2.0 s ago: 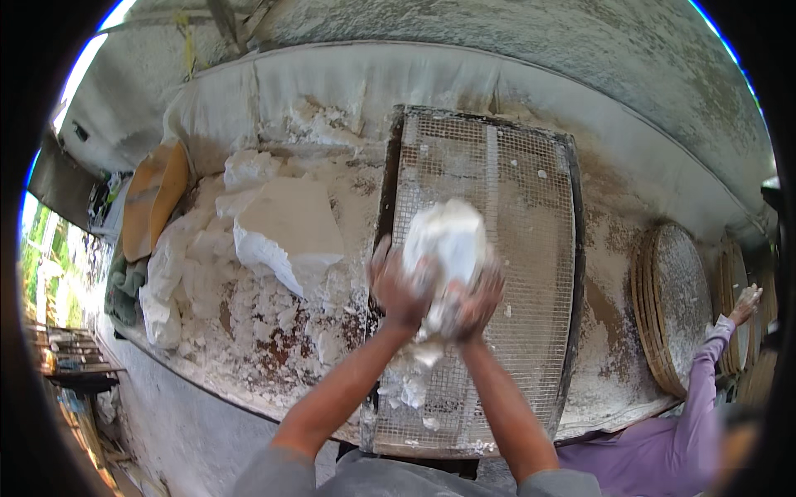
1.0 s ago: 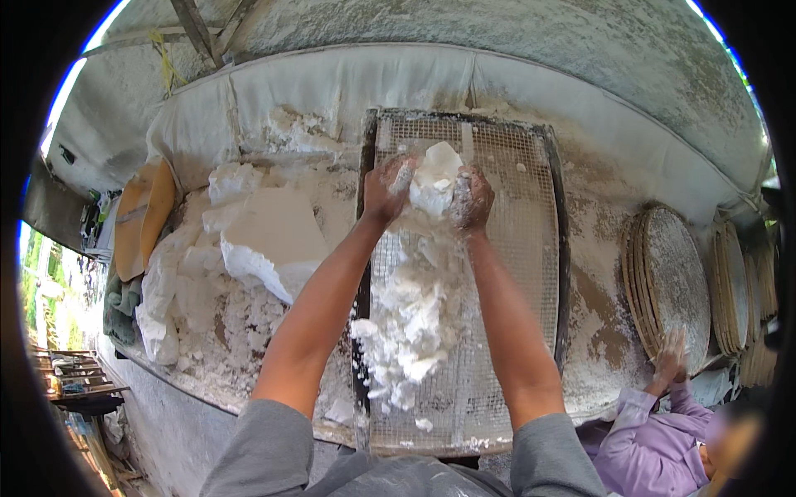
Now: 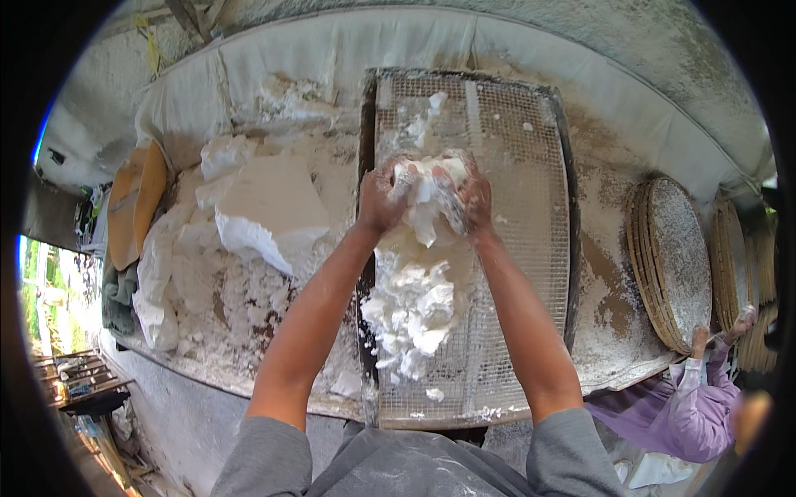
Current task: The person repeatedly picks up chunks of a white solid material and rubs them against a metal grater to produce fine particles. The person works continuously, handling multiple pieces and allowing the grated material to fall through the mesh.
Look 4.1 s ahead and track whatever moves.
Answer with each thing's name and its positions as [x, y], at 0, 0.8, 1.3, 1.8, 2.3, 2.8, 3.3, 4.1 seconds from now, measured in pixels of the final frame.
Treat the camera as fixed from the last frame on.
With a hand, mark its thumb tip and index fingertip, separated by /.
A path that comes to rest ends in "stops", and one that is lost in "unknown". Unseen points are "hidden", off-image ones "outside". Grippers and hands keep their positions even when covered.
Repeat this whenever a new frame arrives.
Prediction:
white starch chunk: [429, 186] [433, 154] [426, 157] [429, 211] [422, 132] [431, 241] [429, 128] [428, 215]
left hand: [415, 180]/[411, 166] [417, 161]/[417, 140] [434, 152]/[394, 108] [429, 207]/[416, 171] [421, 131]/[411, 105] [420, 240]/[412, 201] [426, 107]/[421, 81] [433, 214]/[419, 179]
right hand: [430, 173]/[445, 158] [431, 158]/[444, 133] [423, 136]/[432, 106] [446, 194]/[434, 181] [426, 114]/[426, 98] [435, 230]/[435, 198] [436, 120]/[443, 97] [429, 215]/[435, 194]

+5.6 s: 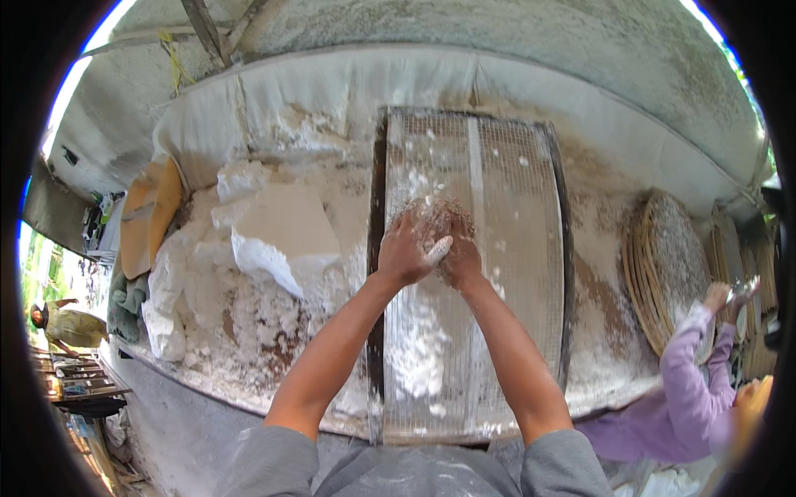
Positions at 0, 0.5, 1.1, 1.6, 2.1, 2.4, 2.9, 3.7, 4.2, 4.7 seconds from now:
white starch chunk: [433, 236] [428, 282] [431, 247] [421, 351] [431, 228] [436, 365] hidden hidden hidden hidden
left hand: [446, 241]/[429, 205] [438, 281]/[418, 249] [446, 252]/[425, 211] [439, 363]/[422, 322] [448, 238]/[431, 199] [447, 406]/[430, 362] [455, 259]/[441, 225] [439, 352]/[435, 329] [316, 367]/[290, 350] [181, 269]/[172, 264]
right hand: [437, 239]/[442, 225] [419, 281]/[436, 247] [421, 261]/[426, 225] [408, 352]/[420, 320] [420, 244]/[425, 217] [431, 370]/[439, 337] [473, 234]/[484, 206] [443, 318]/[456, 283] [409, 264]/[423, 236] [285, 289]/[294, 269]

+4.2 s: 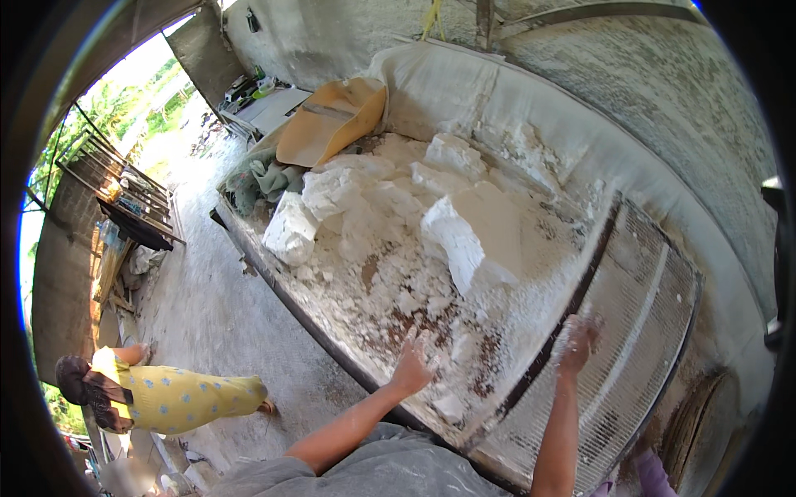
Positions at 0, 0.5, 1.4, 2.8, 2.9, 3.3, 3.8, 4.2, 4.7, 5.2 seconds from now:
large rounded white starch chunk: [333, 195] [333, 195] [334, 215] [638, 394] [639, 390] [630, 404] [643, 397] [657, 350] [666, 377] [651, 340]
left hand: [438, 358]/[423, 330] [343, 189]/[334, 178] [339, 199]/[324, 193] [625, 385]/[622, 350] [624, 384]/[619, 352] [611, 386]/[606, 374] [614, 380]/[616, 346] [639, 343]/[632, 329] [653, 371]/[652, 333] [643, 328]/[636, 320]
right hand: [568, 323]/[589, 309] [459, 278]/[475, 267] [358, 227]/[340, 237] [630, 404]/[638, 395] [637, 398]/[645, 385] [655, 400]/[638, 392] [654, 409]/[642, 390] [670, 346]/[661, 344] [664, 383]/[660, 369] [654, 346]/[654, 339]

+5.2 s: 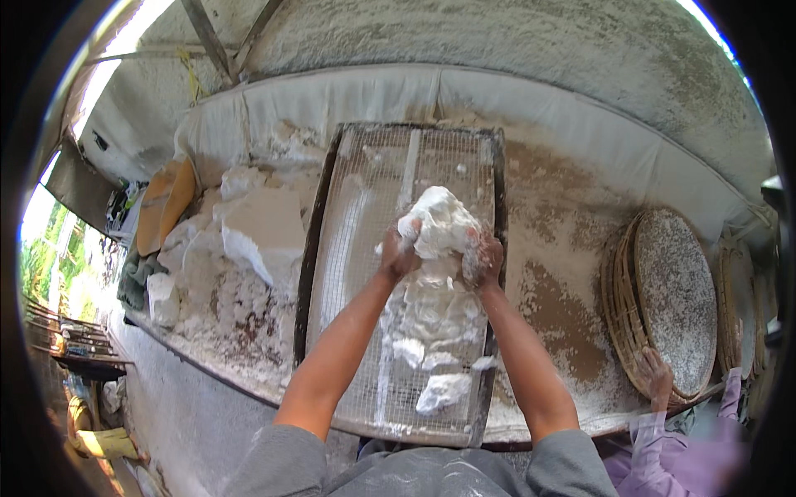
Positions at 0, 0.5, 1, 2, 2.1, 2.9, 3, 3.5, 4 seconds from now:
large rounded white starch chunk: [439, 227] [452, 180] [449, 222] [437, 278] [436, 279] [450, 230] [448, 259] [453, 176] [441, 288]
left hand: [419, 223]/[424, 219] [450, 179]/[435, 156] [440, 213]/[434, 190] [412, 257]/[404, 225] [398, 261]/[388, 228] [449, 227]/[441, 203] [444, 256]/[438, 229] [454, 158]/[438, 136] [422, 277]/[429, 250]
right hand: [464, 231]/[471, 225] [457, 186]/[479, 172] [455, 218]/[469, 207] [465, 246]/[469, 227] [466, 256]/[474, 234] [452, 218]/[452, 202] [457, 250]/[460, 231] [462, 163]/[456, 157] [459, 267]/[459, 246]

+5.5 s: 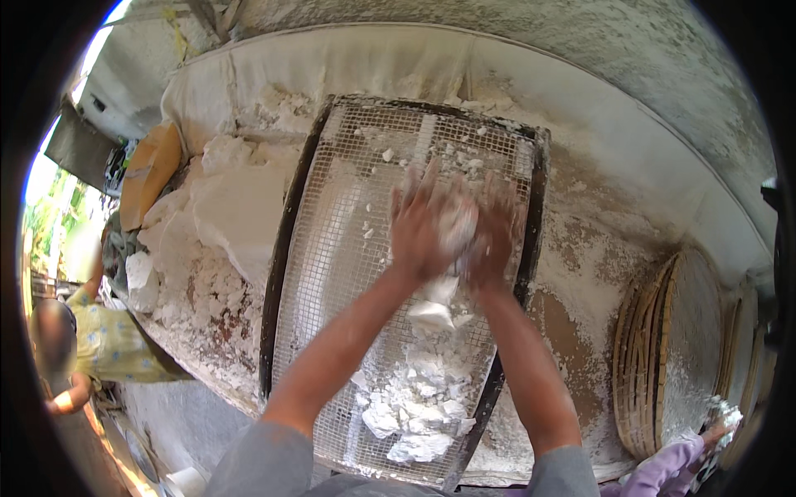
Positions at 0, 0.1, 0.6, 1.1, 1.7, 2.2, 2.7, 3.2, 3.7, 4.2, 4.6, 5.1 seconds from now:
large rounded white starch chunk: [456, 234] [461, 181] [436, 336] [474, 166] [436, 367] [478, 205] [411, 397] [481, 182] [414, 419] [460, 229] [429, 352] [457, 259]
left hand: [472, 232]/[448, 182] [470, 175]/[448, 138] [433, 342]/[427, 302] [475, 169]/[457, 141] [445, 382]/[427, 333] [493, 201]/[468, 172] [407, 411]/[382, 359] [496, 180]/[473, 144] [395, 433]/[388, 382] [477, 217]/[456, 184] [426, 371]/[429, 336] [467, 239]/[437, 199]
right hand: [462, 230]/[469, 203] [475, 181]/[476, 160] [449, 331]/[451, 306] [481, 182]/[484, 162] [445, 364]/[462, 336] [472, 209]/[485, 186] [435, 387]/[452, 359] [475, 195]/[484, 178] [430, 434]/[450, 393] [463, 231]/[483, 199] [429, 362]/[437, 334] [468, 247]/[480, 221]

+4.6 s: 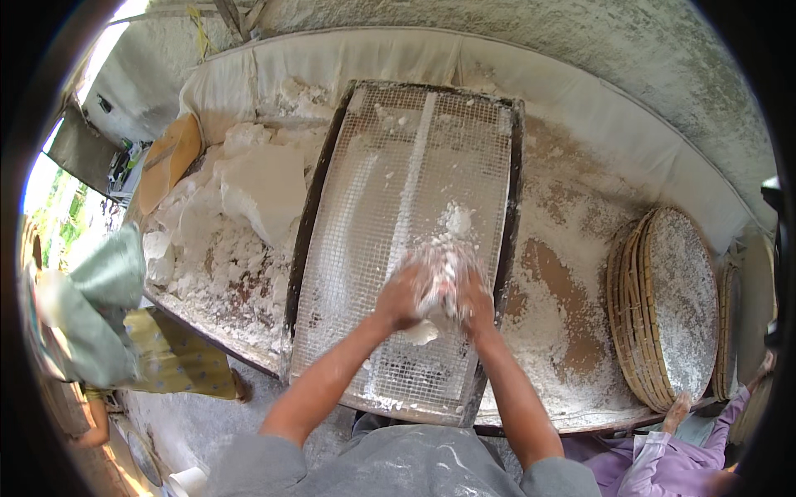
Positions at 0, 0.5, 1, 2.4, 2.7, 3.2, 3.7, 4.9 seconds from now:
large rounded white starch chunk: [440, 280] [458, 201] [442, 304] hidden hidden hidden hidden hidden
left hand: [439, 294]/[439, 264] [465, 182]/[440, 154] [452, 315]/[439, 281] [418, 192]/[399, 157] [421, 143]/[414, 118] [386, 349]/[378, 315] [215, 269]/[202, 254] [210, 247]/[209, 235]
right hand: [440, 289]/[446, 266] [466, 196]/[475, 173] [434, 316]/[440, 291] [417, 213]/[443, 186] [417, 174]/[440, 150] [386, 217]/[406, 186] [353, 167]/[374, 134] [218, 227]/[224, 226]

